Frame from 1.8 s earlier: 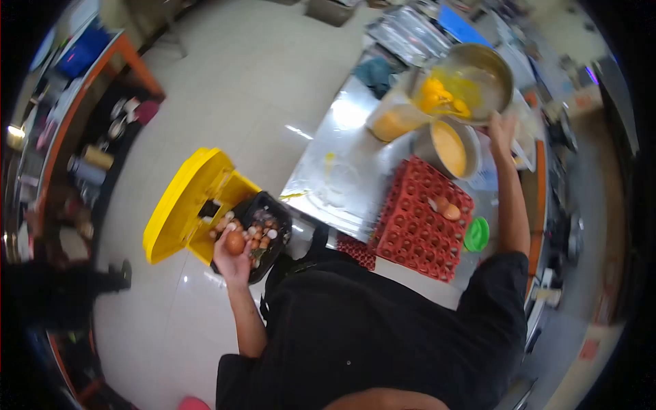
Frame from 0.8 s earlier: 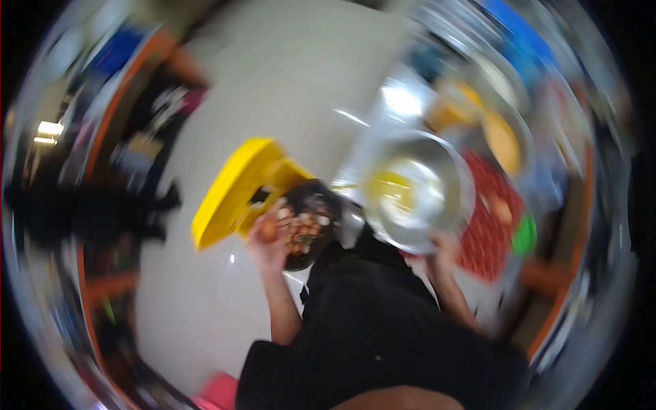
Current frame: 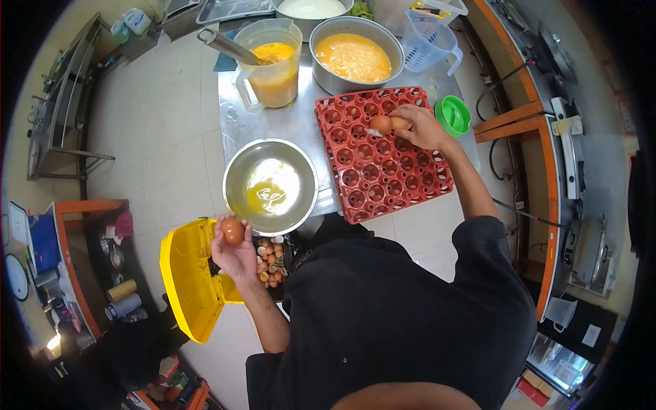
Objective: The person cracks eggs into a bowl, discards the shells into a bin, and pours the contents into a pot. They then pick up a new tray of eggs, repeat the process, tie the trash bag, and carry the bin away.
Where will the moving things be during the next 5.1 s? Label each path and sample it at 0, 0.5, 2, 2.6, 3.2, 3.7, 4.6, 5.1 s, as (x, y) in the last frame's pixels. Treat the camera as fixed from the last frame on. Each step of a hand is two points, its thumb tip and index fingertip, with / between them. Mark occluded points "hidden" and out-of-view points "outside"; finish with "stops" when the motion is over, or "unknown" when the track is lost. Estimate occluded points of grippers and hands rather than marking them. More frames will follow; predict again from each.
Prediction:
glossy dark brown egg: (233, 231) (261, 194) (241, 198) (234, 197) hidden hidden (273, 228) (273, 223)
light brown egg: (400, 123) (379, 121) (264, 175) (265, 155) (363, 158) (416, 116) stops
eggshell half: hidden hidden hidden hidden hidden (376, 131) (396, 123) (396, 123)
damaged brown egg: (380, 124) (380, 124) (380, 124) (380, 124) (380, 124) (380, 124) (394, 106) (395, 115)
left hand: (218, 232)/(221, 215) (242, 191)/(257, 177) (258, 195)/(247, 181) (244, 194)/(238, 190) (278, 215)/(272, 217) (380, 144)/(376, 141) (292, 223)/(285, 210) (291, 215)/(289, 205)
right hand: (402, 132)/(395, 114) (373, 134)/(368, 108) (268, 188)/(256, 173) (273, 165)/(259, 159) (363, 158)/(358, 138) (432, 127)/(442, 106) (390, 117)/(385, 97) (406, 111)/(392, 100)

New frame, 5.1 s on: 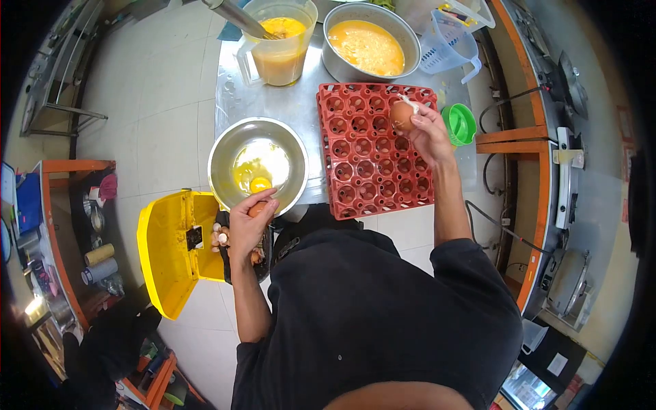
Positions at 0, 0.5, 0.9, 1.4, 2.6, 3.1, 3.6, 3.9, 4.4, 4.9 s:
glossy dark brown egg: (256, 209) (251, 214) (255, 210) (247, 213) (199, 297) (202, 301) (201, 244) (206, 237) (210, 218) (208, 228)
light brown egg: (424, 119) (424, 119) (424, 119) (424, 119) (223, 245) hidden hidden hidden hidden hidden
eggshell half: (402, 123) (402, 123) (402, 123) (402, 123) (228, 243) hidden hidden hidden hidden hidden
damaged brown egg: (403, 115) (450, 113) (454, 129) (441, 140) (419, 159) (419, 159) (442, 140) (455, 145) (460, 124) (457, 119)
left hand: (276, 203)/(276, 192) (268, 207)/(266, 196) (272, 203)/(272, 194) (263, 205)/(264, 196) (185, 289)/(186, 281) (189, 292)/(191, 284) (192, 230)/(197, 219) (196, 223)/(201, 215) (200, 202)/(205, 194) (199, 214)/(204, 206)
right hand: (416, 114)/(403, 99) (441, 119)/(450, 104) (445, 139)/(452, 125) (439, 150)/(446, 132) (230, 236)/(221, 226) (296, 164)/(296, 148) (429, 142)/(445, 132) (444, 138)/(454, 136) (457, 115)/(464, 119) (378, 154)/(384, 149)

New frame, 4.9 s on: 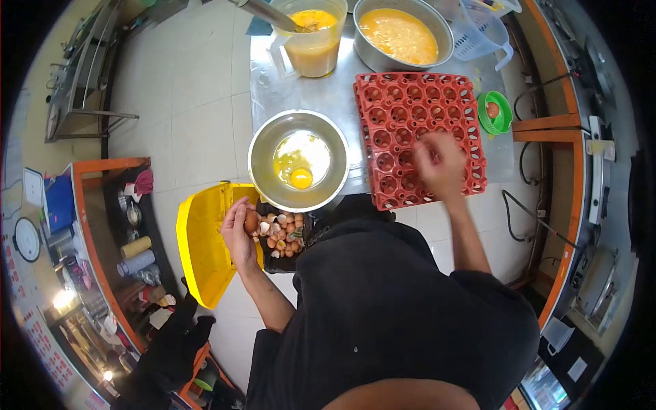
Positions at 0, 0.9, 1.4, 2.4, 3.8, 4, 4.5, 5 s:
glossy dark brown egg: (250, 220) (235, 244) (232, 239) (214, 228) (252, 195) (271, 193) (272, 183) (274, 173)
red plastic egg tray: (419, 138) (424, 138) (453, 134) (590, 63) hidden hidden outside outside
light brown egg: hidden hidden hidden (461, 144) (458, 139) (466, 124) (289, 169) (296, 152)
left hand: (240, 207)/(245, 199) (215, 239)/(227, 230) (215, 234)/(223, 226) (196, 225)/(203, 216) (233, 184)/(246, 173) (250, 186)/(267, 174) (267, 147)/(295, 138) (296, 173)/(278, 143)
right hand: (418, 145)/(424, 140) (464, 139)/(476, 143) (499, 141)/(498, 132) (590, 105)/(581, 90) (451, 130)/(463, 114) (461, 123)/(476, 115) (301, 177)/(293, 154) (297, 161)/(290, 142)

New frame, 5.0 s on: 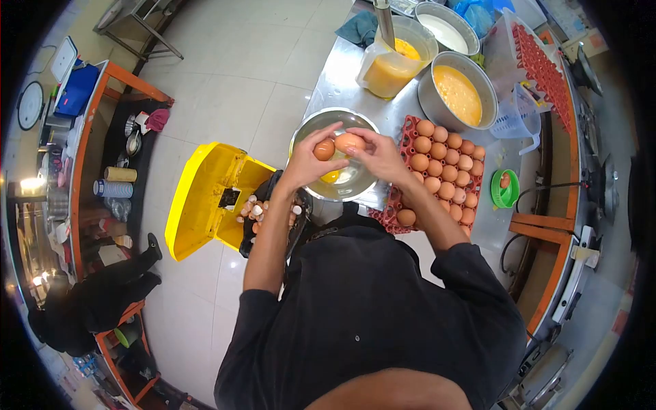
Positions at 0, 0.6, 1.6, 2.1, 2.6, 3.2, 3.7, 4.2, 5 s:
glossy dark brown egg: (324, 150) hidden (278, 213) (275, 186) (359, 143) (333, 144) (306, 148) (267, 191) (342, 153)
light brown egg: (350, 142) (319, 145) hidden hidden hidden hidden hidden hidden hidden
light brown egg: hidden hidden hidden hidden (455, 144) (357, 131) (332, 141) (278, 178) hidden
left hand: (344, 159)/(340, 126) (313, 160)/(319, 158) (282, 219)/(276, 210) (273, 170)/(281, 162) (347, 118)/(369, 125) (354, 146)/(348, 125) (327, 156)/(319, 139) (280, 189)/(281, 180) (333, 127)/(354, 134)
right hand: (348, 149)/(347, 133) (328, 154)/(323, 130) (438, 175)/(444, 160) (433, 179)/(440, 165) (439, 150)/(456, 130) (357, 132)/(356, 124) (350, 144)/(347, 131) (376, 149)/(380, 124) (458, 155)/(465, 141)

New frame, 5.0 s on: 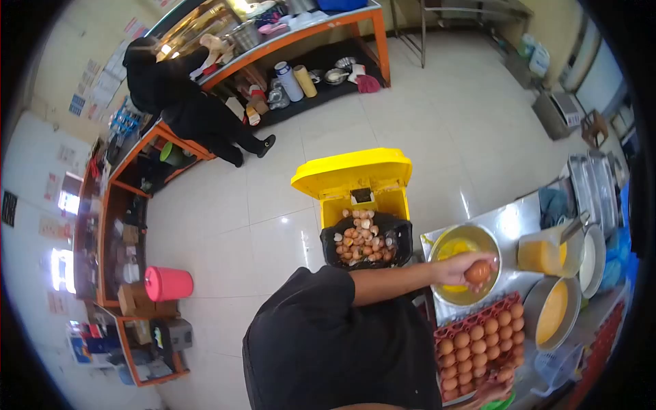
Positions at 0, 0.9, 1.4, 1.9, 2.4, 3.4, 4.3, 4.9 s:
glossy dark brown egg: (478, 272) (470, 258) (465, 250) (381, 239) (410, 250) (483, 276) (472, 247) hidden
light brown egg: (504, 375) (484, 273) (491, 256) (376, 227) hidden hidden hidden hidden
light brown egg: hidden hidden hidden hidden hidden (493, 294) (477, 254) (501, 262)
left hand: (492, 253)/(495, 270) (479, 282)/(485, 266) (479, 252)/(484, 250) (382, 247)/(381, 233) (395, 229)/(397, 231) (495, 252)/(498, 271) (477, 258)/(481, 250) (470, 233)/(471, 234)
right hand: (512, 347)/(524, 344) (481, 280)/(495, 265) (507, 261)/(506, 256) (499, 317)/(511, 308) (478, 362)/(493, 360) (504, 307)/(526, 305) (485, 274)/(491, 258) (506, 278)/(515, 262)

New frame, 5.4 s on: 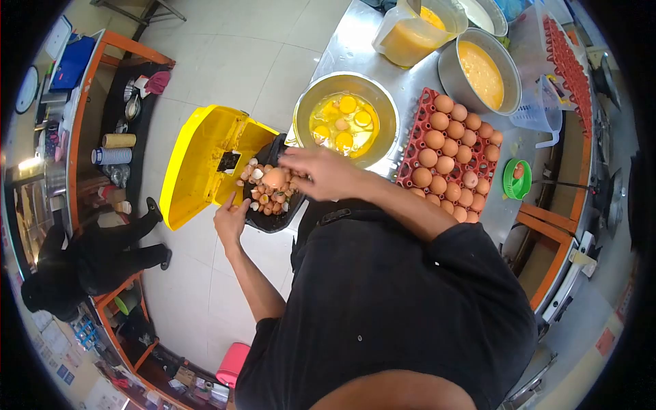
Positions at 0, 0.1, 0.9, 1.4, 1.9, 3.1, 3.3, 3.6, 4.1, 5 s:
glossy dark brown egg: hidden hidden hidden hidden (186, 214) (234, 196) (241, 194) (281, 145) (345, 118) (305, 118)
pale speckled egg: (469, 179) (469, 179) (469, 179) (469, 179) (469, 179) hidden hidden (465, 153) (434, 110) (330, 109)
left hand: (246, 201)/(232, 193) (245, 209)/(234, 204) (336, 140)/(332, 144) (333, 144)/(331, 147) (202, 205)/(194, 198) (238, 204)/(238, 203) (236, 179)/(245, 179) (254, 122)/(288, 122) (325, 90)/(353, 101) (322, 132)/(314, 82)
right hand: (297, 183)/(288, 165) (324, 144)/(323, 133) (341, 108)/(343, 108) (339, 94)/(339, 91) (275, 149)/(264, 142) (447, 138)/(452, 131) (459, 158)/(474, 148) (461, 157)/(472, 149) (420, 123)/(441, 94) (316, 119)/(311, 106)

